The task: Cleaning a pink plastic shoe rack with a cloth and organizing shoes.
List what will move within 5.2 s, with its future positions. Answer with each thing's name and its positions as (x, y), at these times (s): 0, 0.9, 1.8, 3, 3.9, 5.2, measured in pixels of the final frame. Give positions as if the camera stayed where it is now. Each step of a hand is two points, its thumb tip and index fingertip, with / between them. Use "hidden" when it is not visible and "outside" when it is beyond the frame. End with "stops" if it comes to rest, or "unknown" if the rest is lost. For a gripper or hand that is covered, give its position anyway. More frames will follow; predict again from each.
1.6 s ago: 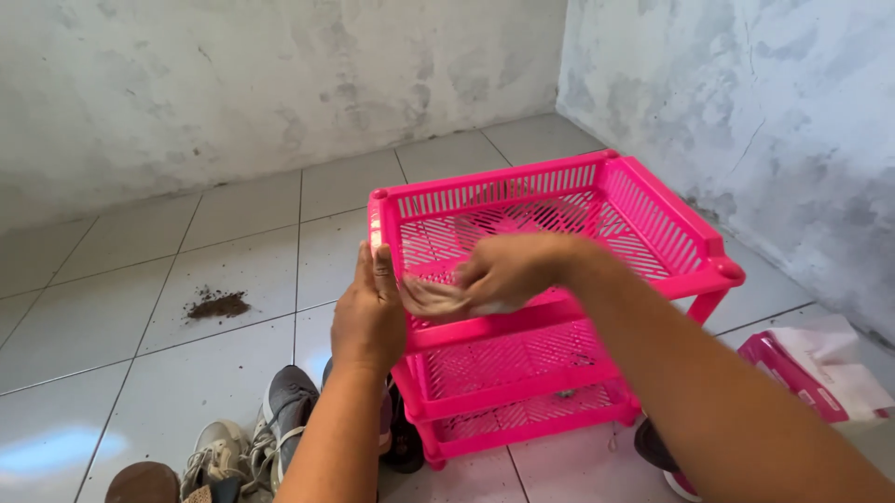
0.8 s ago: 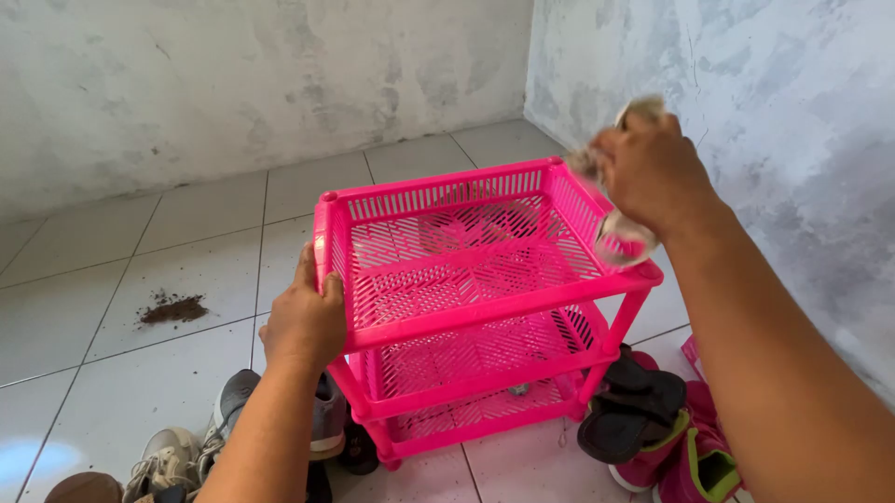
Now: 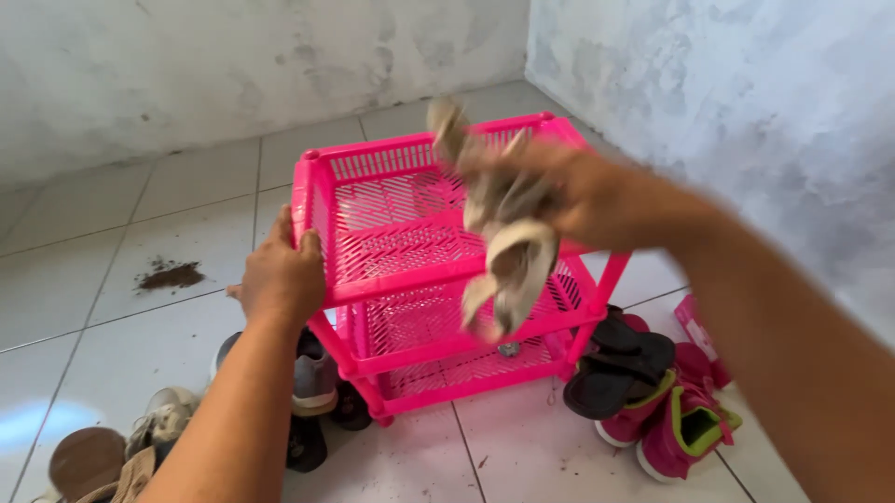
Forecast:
pink plastic shoe rack: (459, 265) (469, 255) (462, 255) (450, 241) (456, 248) (448, 263)
beige cleaning cloth: (503, 224) (338, 265) (431, 327) hidden (365, 330) hidden
right hand: (528, 230)/(464, 173) (327, 301)/(320, 285) (433, 342)/(413, 335) (373, 249)/(369, 240) (355, 347)/(370, 342) (531, 291)/(527, 276)

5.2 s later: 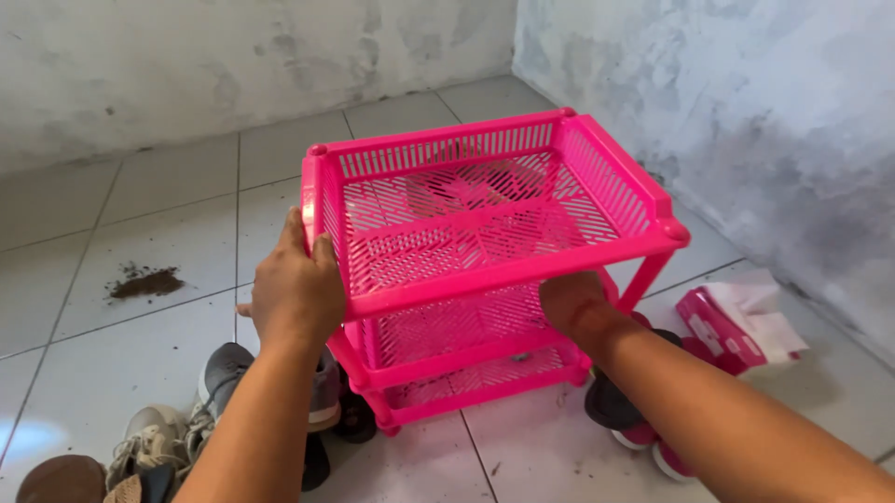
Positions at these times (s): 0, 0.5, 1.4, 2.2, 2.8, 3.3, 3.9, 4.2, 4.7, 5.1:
pink plastic shoe rack: (478, 265) (493, 266) (492, 267) (481, 267) (485, 267) (484, 266) (482, 266) (472, 263) (457, 261) (464, 262)
beige cleaning cloth: hidden (383, 369) (550, 365) (404, 417) (411, 414) (458, 399) (466, 394) (410, 392) (416, 403) (427, 397)
left hand: (325, 236)/(293, 208) (322, 239)/(288, 208) (318, 241)/(303, 215) (330, 251)/(310, 217) (328, 252)/(308, 216) (325, 251)/(305, 217) (327, 252)/(303, 215) (329, 254)/(303, 214) (325, 251)/(303, 211) (315, 246)/(294, 211)
right hand: (548, 290)/(542, 274) (399, 382)/(384, 369) (561, 395)/(544, 366) (414, 436)/(396, 415) (434, 438)/(396, 418) (449, 405)/(452, 393) (469, 389)/(456, 380) (408, 391)/(405, 377) (419, 420)/(405, 405) (433, 396)/(428, 381)

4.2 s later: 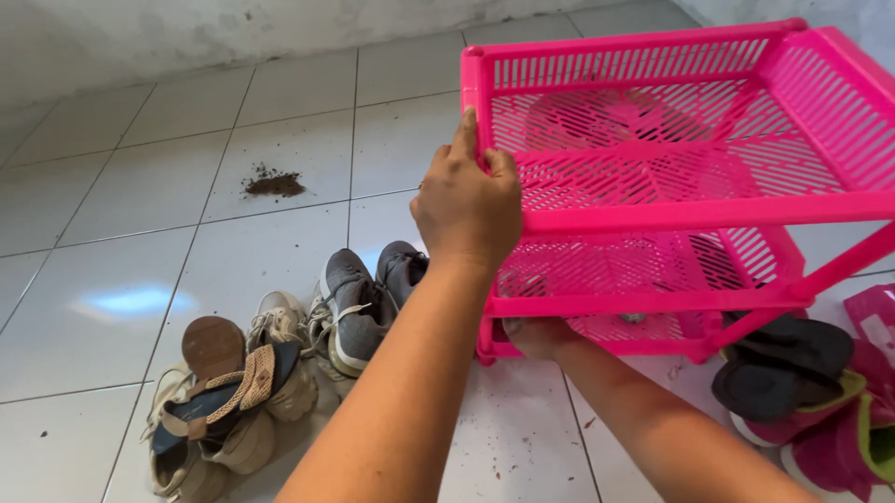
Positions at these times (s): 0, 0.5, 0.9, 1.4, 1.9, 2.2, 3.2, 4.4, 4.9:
beige cleaning cloth: (512, 327) (515, 339) (529, 335) (516, 335) (686, 324) (556, 334) (670, 346) (589, 264) (791, 235)
right hand: (510, 325)/(508, 312) (517, 355)/(502, 338) (535, 335)/(531, 320) (521, 359)/(513, 326) (625, 339)/(622, 312) (590, 352)/(560, 325) (675, 361)/(661, 341) (600, 304)/(591, 270) (841, 262)/(803, 206)

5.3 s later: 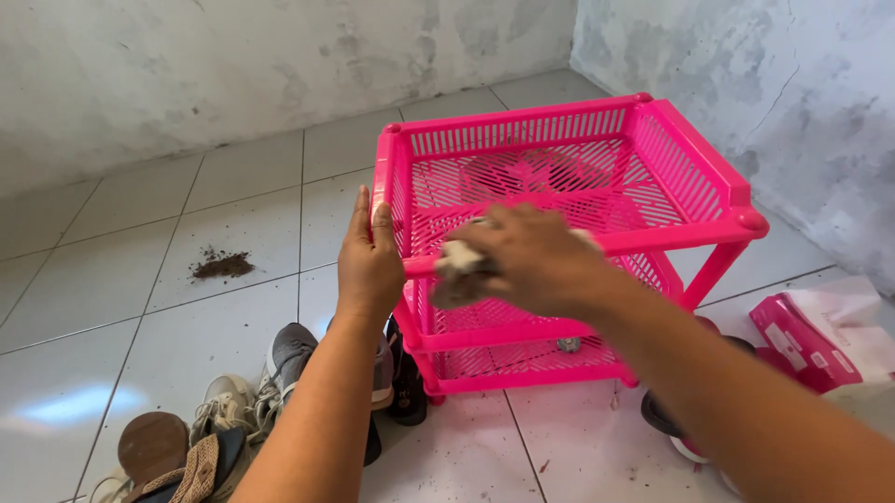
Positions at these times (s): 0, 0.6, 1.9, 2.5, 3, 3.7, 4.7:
pink plastic shoe rack: (548, 245) (543, 244) (545, 237) (540, 237) (533, 248) (540, 243) (531, 236)
beige cleaning cloth: (467, 268) (555, 240) (582, 139) (405, 214) (597, 220) (372, 156) (394, 100)
left hand: (383, 205)/(364, 189) (389, 206)/(368, 186) (396, 231)/(365, 192) (378, 205)/(366, 189) (383, 204)/(362, 190) (336, 204)/(385, 220) (363, 199)/(379, 197)
right hand: (467, 296)/(454, 239) (538, 262)/(548, 222) (579, 133)/(599, 130) (415, 218)/(406, 211) (632, 224)/(616, 226) (373, 190)/(359, 176) (425, 110)/(405, 99)

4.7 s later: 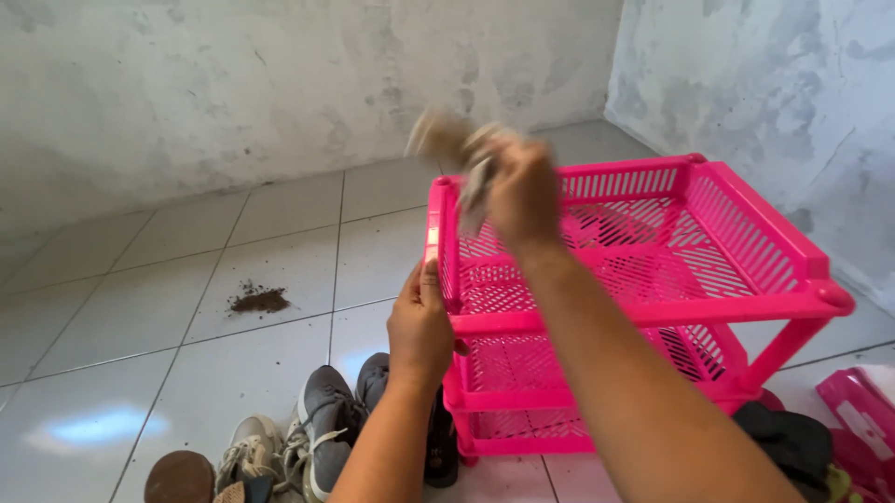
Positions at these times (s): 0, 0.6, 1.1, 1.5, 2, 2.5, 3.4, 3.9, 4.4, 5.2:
pink plastic shoe rack: (608, 305) (605, 305) (605, 316) (605, 317) (610, 320) (605, 316) (607, 326) (610, 324) stops
beige cleaning cloth: (461, 156) (493, 191) (647, 243) (690, 270) (840, 241) (829, 368) (778, 402) outside (561, 282) (767, 261)
left hand: (431, 258)/(441, 253) (450, 273)/(441, 253) (459, 275)/(448, 258) (460, 279)/(454, 267) (461, 280)/(454, 267) (463, 282)/(460, 270) (463, 288)/(455, 270) (461, 284)/(453, 265) (457, 280)/(451, 276) (462, 280)/(456, 286)
right hand: (493, 168)/(472, 155) (525, 241)/(528, 204) (613, 277)/(623, 242) (701, 260)/(712, 247) (880, 266)/(865, 239) (823, 349)/(811, 329) (761, 399)/(736, 373) outside/(874, 288) (510, 326)/(529, 325) (743, 203)/(738, 184)

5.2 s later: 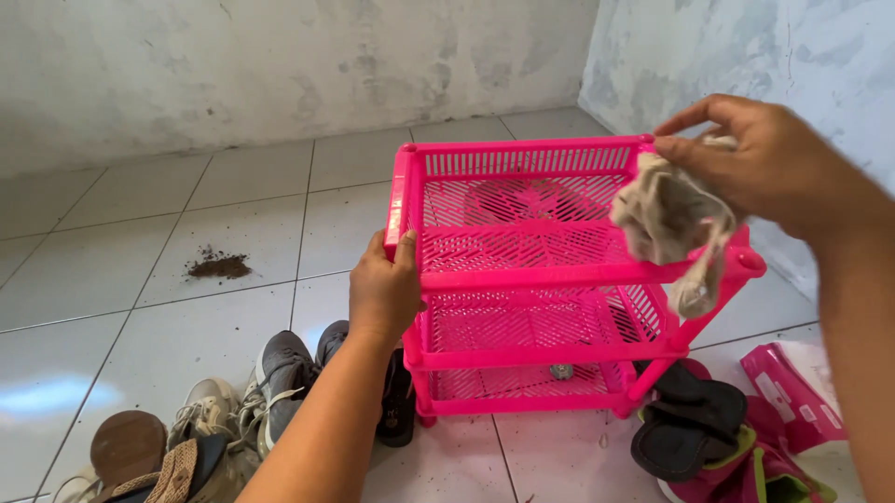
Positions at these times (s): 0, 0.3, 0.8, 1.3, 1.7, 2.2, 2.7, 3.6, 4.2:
pink plastic shoe rack: (548, 275) (547, 271) (541, 272) (544, 270) (540, 270) (552, 282) (552, 290) (544, 302) (544, 301)
beige cleaning cloth: (674, 221) (632, 268) (500, 260) (516, 241) (635, 277) (688, 274) (687, 268) (696, 274) (666, 241)
left hand: (410, 232)/(407, 240) (406, 230)/(406, 240) (394, 221)/(403, 230) (393, 219)/(407, 240) (397, 218)/(408, 240) (458, 281)/(449, 318) (489, 325)/(477, 350) (403, 222)/(378, 213) (442, 280)/(421, 298)
right hand: (656, 168)/(657, 153) (568, 239)/(572, 227) (486, 257)/(470, 258) (516, 260)/(502, 245) (655, 296)/(647, 266) (715, 278)/(689, 255) (722, 267)/(690, 244) (704, 283)/(736, 238) (656, 266)/(660, 218)

